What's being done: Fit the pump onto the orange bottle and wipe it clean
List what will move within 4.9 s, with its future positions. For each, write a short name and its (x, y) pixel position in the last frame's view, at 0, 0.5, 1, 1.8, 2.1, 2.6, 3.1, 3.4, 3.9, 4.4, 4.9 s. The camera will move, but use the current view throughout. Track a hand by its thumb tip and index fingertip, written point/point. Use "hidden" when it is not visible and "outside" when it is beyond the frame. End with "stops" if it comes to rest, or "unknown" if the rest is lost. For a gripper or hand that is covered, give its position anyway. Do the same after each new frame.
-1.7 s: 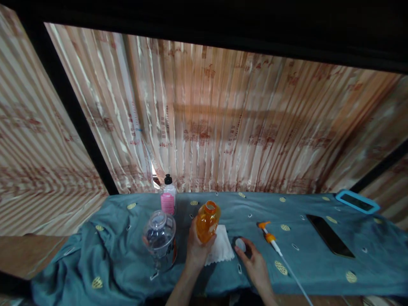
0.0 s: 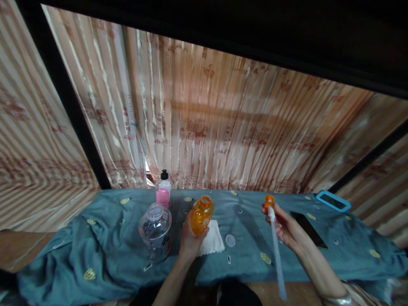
orange pump with white tube: (270, 207) (265, 177) (220, 180) (207, 196) stops
right hand: (269, 203)/(266, 207) (266, 179)/(265, 177) (216, 188)/(214, 178) (203, 205)/(201, 199) (200, 203)/(203, 196) (200, 206)/(202, 199) (201, 205)/(202, 200) (200, 211)/(203, 192) (202, 210)/(203, 192) (202, 209)/(201, 197) (203, 208)/(200, 198)

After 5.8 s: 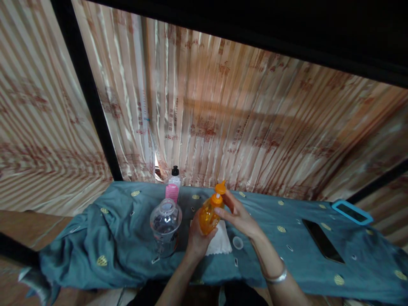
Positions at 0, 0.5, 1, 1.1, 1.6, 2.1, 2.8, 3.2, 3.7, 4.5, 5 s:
round white cap: (238, 242) (238, 242) (238, 242) (238, 242) (238, 242) (240, 256) (244, 273) (229, 279) (238, 259) (252, 256) (262, 254)
left hand: (214, 229)/(203, 209) (215, 228)/(204, 209) (215, 228)/(204, 210) (215, 228)/(204, 209) (215, 226)/(206, 208) (211, 234)/(197, 211) (180, 281)/(173, 254) (168, 275)/(154, 250) (182, 272)/(173, 248) (214, 225)/(204, 207) (216, 224)/(206, 207)
right hand: (213, 208)/(212, 193) (213, 206)/(211, 192) (210, 203)/(209, 194) (210, 202)/(209, 197) (209, 201)/(211, 195) (228, 243)/(234, 231) (239, 268)/(238, 256) (224, 271)/(226, 256) (232, 255)/(235, 239) (223, 239)/(227, 231) (229, 233)/(234, 225)

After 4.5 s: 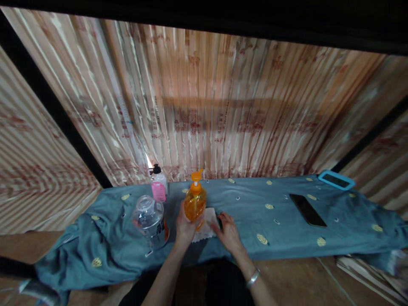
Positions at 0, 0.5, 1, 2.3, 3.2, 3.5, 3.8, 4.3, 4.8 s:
orange bottle: (194, 204) (196, 203) (199, 202) (203, 206) (203, 210) (207, 206) (204, 203) (212, 209) (216, 206)
orange pump with white tube: (196, 184) (197, 184) (204, 184) (211, 183) (214, 185) (212, 186) (212, 183) (221, 187) (221, 187)
round white cap: (237, 233) (245, 232) stops
white tissue: (207, 224) (207, 224) hidden (213, 191) (218, 194) (221, 202) (214, 197) (226, 194) (226, 217)
left hand: (201, 213)/(190, 199) (202, 212)/(191, 198) (204, 211)/(194, 197) (211, 224)/(197, 202) (214, 221)/(203, 199) (209, 220)/(198, 197) (208, 211)/(201, 200) (213, 218)/(205, 203) (218, 217)/(208, 200)
right hand: (214, 225)/(218, 217) (218, 219)/(224, 210) unknown

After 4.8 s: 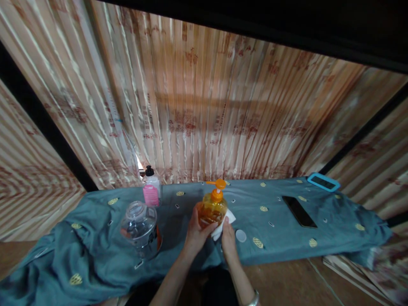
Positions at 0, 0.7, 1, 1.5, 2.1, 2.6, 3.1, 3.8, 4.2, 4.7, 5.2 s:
orange bottle: (212, 211) (209, 211) (206, 211) (205, 208) (207, 210) (206, 211) (210, 211) (200, 213) (190, 207) (188, 205) (195, 203)
orange pump with white tube: (218, 191) (215, 192) (211, 193) (209, 189) (213, 189) (213, 190) (217, 189) (203, 191) (189, 184) (185, 184) (193, 184)
white tissue: (224, 223) (219, 224) (224, 197) (217, 223) (218, 216) (220, 201) (219, 233) (220, 240) (215, 245) (209, 242) (222, 241)
left hand: (215, 224)/(205, 205) (216, 223)/(200, 202) (214, 222)/(200, 204) (212, 219)/(199, 204) (206, 232)/(199, 212) (210, 232)/(201, 208) (217, 233)/(203, 206) (211, 231)/(196, 212) (201, 221)/(186, 206) (200, 217)/(184, 201) (207, 215)/(190, 198)
right hand: (227, 216)/(216, 217) (219, 210)/(212, 212) (225, 195)/(214, 197) (219, 215)/(210, 218) (215, 213)/(209, 213) (219, 205)/(215, 202) (216, 230)/(214, 232) (222, 238)/(222, 233) (218, 237)/(216, 235) (219, 226)/(222, 213) (195, 222)/(197, 205)

